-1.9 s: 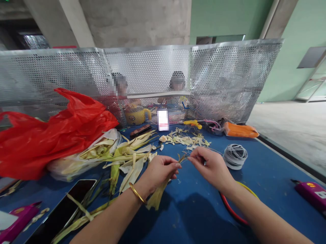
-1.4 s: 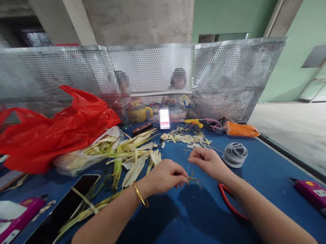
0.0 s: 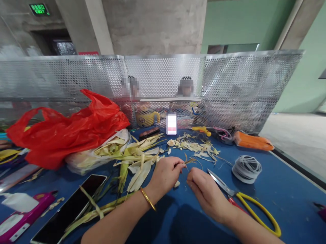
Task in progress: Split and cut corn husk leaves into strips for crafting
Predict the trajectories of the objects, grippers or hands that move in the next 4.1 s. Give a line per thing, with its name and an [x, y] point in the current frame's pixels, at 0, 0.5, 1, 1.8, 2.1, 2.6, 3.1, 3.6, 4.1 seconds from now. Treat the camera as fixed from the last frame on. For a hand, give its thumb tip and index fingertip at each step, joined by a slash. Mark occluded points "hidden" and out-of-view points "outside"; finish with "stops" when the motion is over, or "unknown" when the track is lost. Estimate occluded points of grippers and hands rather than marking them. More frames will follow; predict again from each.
bundle of corn husk strips: [187, 163] [194, 187] [188, 161] [192, 165] [183, 163] [167, 191] [163, 201] [198, 191] [175, 197]
short piece of grey string: [187, 169] [192, 181] [189, 163] [191, 168] [185, 169] [193, 164] [188, 171] [193, 184] [191, 167]
left hand: [184, 165]/[185, 171] [187, 183]/[187, 191] [184, 163]/[186, 165] [190, 168]/[190, 170] [182, 166]/[184, 169] [191, 167]/[189, 169] [186, 170]/[189, 174] [190, 187]/[192, 194] [191, 168]/[188, 168]
right hand: [190, 181]/[190, 189] [191, 174]/[196, 184] [195, 165]/[196, 172] [198, 165]/[199, 168] [187, 175]/[189, 181] [198, 163]/[199, 166] [189, 182]/[189, 191] [192, 175]/[196, 181] [196, 165]/[196, 170]

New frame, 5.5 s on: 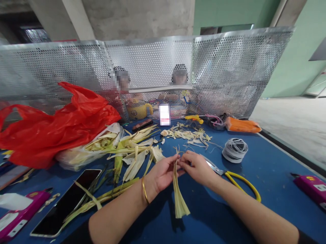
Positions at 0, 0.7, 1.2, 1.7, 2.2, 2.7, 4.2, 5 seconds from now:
bundle of corn husk strips: [177, 188] [178, 205] [177, 208] [176, 207] [178, 208] [178, 206] [177, 211] [177, 213]
short piece of grey string: [178, 159] [183, 169] [181, 171] [182, 171] [180, 171] [179, 169] [182, 171] [181, 172]
left hand: [179, 156]/[181, 157] [182, 171]/[181, 167] [181, 171]/[182, 172] [178, 169]/[179, 172] [177, 169]/[179, 172] [181, 165]/[178, 170] [183, 170]/[184, 175] [182, 169]/[180, 173]
right hand: [180, 163]/[183, 170] [182, 164]/[186, 167] [179, 170]/[182, 173] [187, 175]/[188, 176] [182, 167]/[182, 172] [181, 169]/[181, 173] [182, 161]/[187, 167] [183, 171]/[185, 174]

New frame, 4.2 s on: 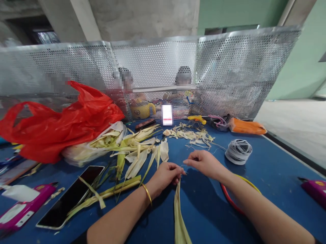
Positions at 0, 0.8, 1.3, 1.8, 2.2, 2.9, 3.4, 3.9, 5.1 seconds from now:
bundle of corn husk strips: [178, 210] [178, 212] [178, 211] [166, 202] [167, 202] [176, 204] [176, 200] [180, 198] [181, 208]
short piece of grey string: [184, 171] [183, 171] [183, 174] [181, 171] [181, 170] [180, 169] [178, 166] [179, 164] [180, 169]
left hand: [185, 169]/[185, 174] [184, 168]/[182, 173] [183, 172]/[181, 170] [178, 169]/[182, 169] [179, 168]/[181, 169] [177, 165]/[179, 167] [172, 165]/[173, 170] [176, 159]/[176, 163] [177, 165]/[177, 171]
right hand: [184, 160]/[189, 167] [184, 170]/[186, 173] [186, 159]/[181, 158] [186, 169]/[179, 165] [183, 171]/[178, 170] [185, 168]/[184, 171] [186, 171]/[187, 173] [180, 162]/[184, 165] [182, 169]/[184, 171]

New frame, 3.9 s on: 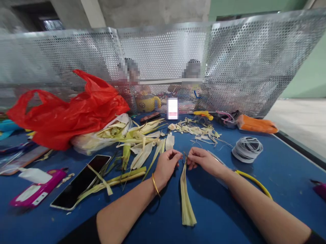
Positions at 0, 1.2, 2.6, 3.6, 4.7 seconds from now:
bundle of corn husk strips: [184, 191] [185, 201] stops
left hand: [182, 154]/[181, 157] [182, 160]/[182, 165] [191, 167]/[188, 170] [186, 159]/[186, 165] [186, 159]/[185, 164]
right hand: [186, 157]/[190, 160] [187, 163]/[190, 166] [185, 160]/[185, 163] [187, 159]/[187, 161] [188, 161]/[191, 166]

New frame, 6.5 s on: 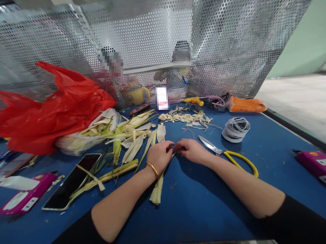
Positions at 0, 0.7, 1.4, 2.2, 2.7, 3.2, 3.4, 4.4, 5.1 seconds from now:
bundle of corn husk strips: [160, 180] [161, 177] [165, 173] [166, 171] [164, 172] [168, 177] [168, 177] [166, 165] [159, 166]
short piece of grey string: [174, 150] [176, 148] [175, 147] [175, 142] [173, 144] [174, 149] [173, 149] [174, 142] [167, 144]
left hand: [170, 149]/[175, 145] [172, 146]/[175, 148] [172, 145]/[174, 146] [168, 142]/[170, 143] [167, 142]/[167, 147] [174, 142]/[170, 149] [172, 143]/[169, 149] [178, 144]/[175, 148] [174, 141]/[170, 144]
right hand: [180, 152]/[173, 153] [178, 149]/[173, 147] [178, 146]/[177, 148] [178, 142]/[181, 144] [174, 142]/[179, 145] [173, 148]/[178, 151] [175, 148]/[179, 151] [178, 136]/[178, 139] [171, 154]/[168, 158]

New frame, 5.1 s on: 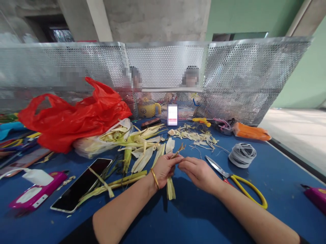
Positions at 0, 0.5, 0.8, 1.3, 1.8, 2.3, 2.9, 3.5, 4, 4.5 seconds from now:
bundle of corn husk strips: [170, 180] [166, 180] [164, 180] [164, 179] [163, 180] [163, 181] [168, 183] [174, 179] [188, 175] [189, 154]
red and yellow handled scissors: [230, 178] [230, 180] [227, 179] [195, 190] [188, 190] [188, 189] [210, 181] [201, 191] stops
short piece of grey string: [178, 159] [176, 155] [176, 155] [175, 152] [173, 152] [174, 154] [179, 163] hidden hidden hidden
left hand: [185, 157]/[181, 159] [183, 154]/[176, 156] [181, 154]/[176, 155] [176, 151]/[173, 155] [174, 152]/[173, 156] [175, 153]/[173, 158] [182, 155]/[180, 158] [178, 154]/[182, 159] [175, 150]/[179, 153] [182, 157]/[185, 158]
right hand: [182, 169]/[178, 173] [238, 188]/[232, 182] [239, 191]/[228, 172] [218, 188]/[191, 189] [208, 175]/[182, 188] [198, 174]/[183, 183] [212, 179]/[212, 179] [201, 149]/[201, 146] [178, 165]/[183, 171] [192, 154]/[189, 157]

